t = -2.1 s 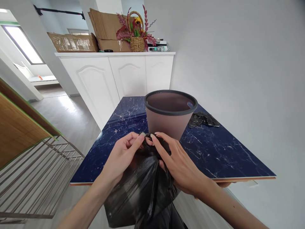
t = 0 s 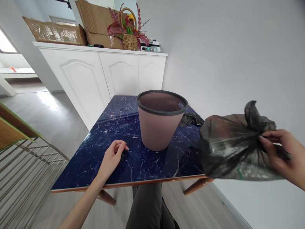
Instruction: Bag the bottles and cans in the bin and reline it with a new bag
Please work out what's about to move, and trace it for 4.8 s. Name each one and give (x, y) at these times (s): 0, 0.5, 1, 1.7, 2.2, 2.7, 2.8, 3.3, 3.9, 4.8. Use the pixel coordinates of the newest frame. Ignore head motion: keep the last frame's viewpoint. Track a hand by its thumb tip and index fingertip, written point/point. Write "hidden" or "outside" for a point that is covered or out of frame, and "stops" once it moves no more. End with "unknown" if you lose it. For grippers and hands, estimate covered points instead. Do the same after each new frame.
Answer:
black bag of bottles and cans: (237, 146) (218, 140) (213, 139) (216, 139) stops
new black bin liner: (192, 120) (192, 120) (192, 120) (192, 120) (192, 120) (192, 120) (192, 120) (187, 119) (185, 119) (172, 138)
mauve bin with dark rim: (161, 121) (161, 121) (161, 121) (152, 119) (152, 114) stops
left hand: (127, 142)/(126, 145) (128, 144)/(127, 147) (130, 145)/(129, 148) (130, 149)/(130, 150) stops
right hand: (258, 142)/(256, 134) (228, 128)/(231, 131) (219, 142)/(223, 129) (167, 143)/(162, 130) (170, 129)/(176, 125) (171, 130)/(177, 125) (171, 130)/(177, 125) (174, 130)/(175, 123) (172, 129)/(174, 124) (159, 183)/(155, 165)

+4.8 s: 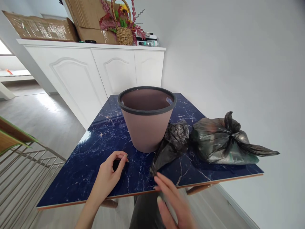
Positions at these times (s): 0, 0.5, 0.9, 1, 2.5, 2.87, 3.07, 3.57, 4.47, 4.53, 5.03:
new black bin liner: (173, 144) (180, 183) (228, 217) (234, 226) outside outside outside outside outside outside (139, 69)
left hand: (127, 157)/(127, 156) (155, 181)/(163, 169) (158, 186)/(151, 184) (158, 205)/(148, 183) outside (94, 216)/(89, 218) (63, 193)/(71, 172) outside/(57, 177) outside unknown

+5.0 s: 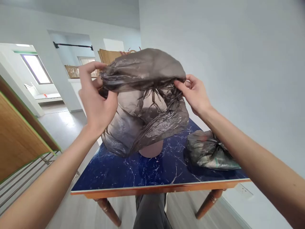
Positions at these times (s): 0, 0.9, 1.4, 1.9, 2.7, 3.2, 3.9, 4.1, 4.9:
new black bin liner: (144, 102) (148, 118) (146, 122) (149, 119) (147, 127) (146, 128) (177, 113) (179, 112) (184, 114)
mauve bin with dark rim: (151, 148) (151, 148) (151, 148) (151, 148) (151, 148) (146, 136) (175, 124) (179, 123) (181, 122)
left hand: (113, 83)/(103, 69) (127, 90)/(126, 85) (129, 100)/(128, 96) unknown
right hand: (174, 82)/(176, 81) (149, 115)/(143, 115) (141, 118)/(140, 118) (154, 100)/(155, 102) (158, 145)/(158, 119) (155, 130)/(152, 120) (177, 112)/(180, 109) (183, 118)/(186, 108) (161, 143)/(160, 144)

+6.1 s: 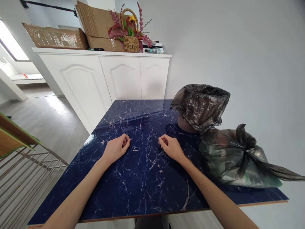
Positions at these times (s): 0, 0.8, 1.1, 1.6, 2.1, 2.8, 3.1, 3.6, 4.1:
right hand: (159, 139)/(160, 144) (159, 140)/(160, 145) (159, 140)/(160, 145) (159, 140)/(160, 145) (159, 140)/(160, 146) (159, 140)/(160, 146) (159, 140)/(161, 146) (159, 140)/(161, 145) (174, 150)/(173, 153)

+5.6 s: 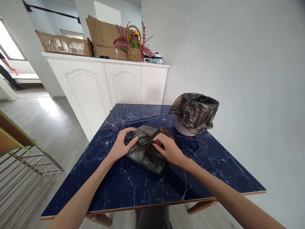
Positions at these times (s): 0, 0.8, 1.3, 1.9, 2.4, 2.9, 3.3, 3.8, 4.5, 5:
black bag of bottles and cans: (148, 148) (150, 149) (158, 158) (157, 165) (168, 167) (169, 164) (163, 163) (163, 164) (163, 165) (171, 164)
clear bottle with teal cap: hidden hidden hidden (153, 165) (153, 165) (156, 166) (107, 115) (103, 127) (125, 125) (125, 125)
clear bottle with teal cap: hidden hidden hidden hidden hidden (158, 146) (158, 146) (158, 146) (158, 146) (162, 153)
left hand: (136, 137)/(135, 131) (126, 129)/(125, 132) (149, 156)/(152, 155) (137, 169)/(130, 175) (157, 171)/(153, 166) (157, 181)/(154, 164) (107, 112)/(99, 105) (106, 120)/(95, 117) (167, 192)/(172, 196) (151, 156)/(161, 147)
right hand: (154, 144)/(153, 144) (182, 163)/(178, 162) (181, 204)/(177, 200) (185, 196)/(175, 199) (188, 183)/(178, 173) (193, 170)/(186, 166) (193, 168)/(187, 165) (194, 167)/(188, 165) (193, 168)/(188, 162) (194, 169)/(191, 153)

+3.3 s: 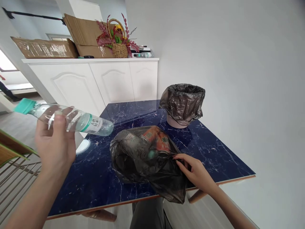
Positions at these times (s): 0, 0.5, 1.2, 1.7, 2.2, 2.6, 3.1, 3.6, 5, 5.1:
black bag of bottles and cans: (149, 160) (149, 161) (150, 161) (155, 161) (159, 162) (151, 157) (150, 159) (150, 160) stops
clear bottle with teal cap: (71, 119) (84, 131) (89, 128) stops
clear bottle with teal cap: (137, 144) (137, 144) (137, 144) (144, 151) (137, 142) (70, 132) (70, 143) (72, 141) stops
orange drink can: (163, 142) (163, 142) (163, 142) (163, 142) (163, 142) (163, 142) (163, 142) (163, 142) (113, 153) (95, 157)
left hand: (68, 117)/(67, 109) (88, 124)/(77, 121) (144, 189)/(149, 193) (137, 155)/(147, 145) (141, 144)/(140, 129) (61, 125)/(53, 118) (73, 134)/(57, 133) unknown
right hand: (178, 162)/(173, 159) (179, 161)/(175, 159) (179, 162)/(174, 156) (179, 163)/(176, 147) (180, 159)/(178, 146) (180, 159)/(179, 147) (179, 160)/(178, 148) stops

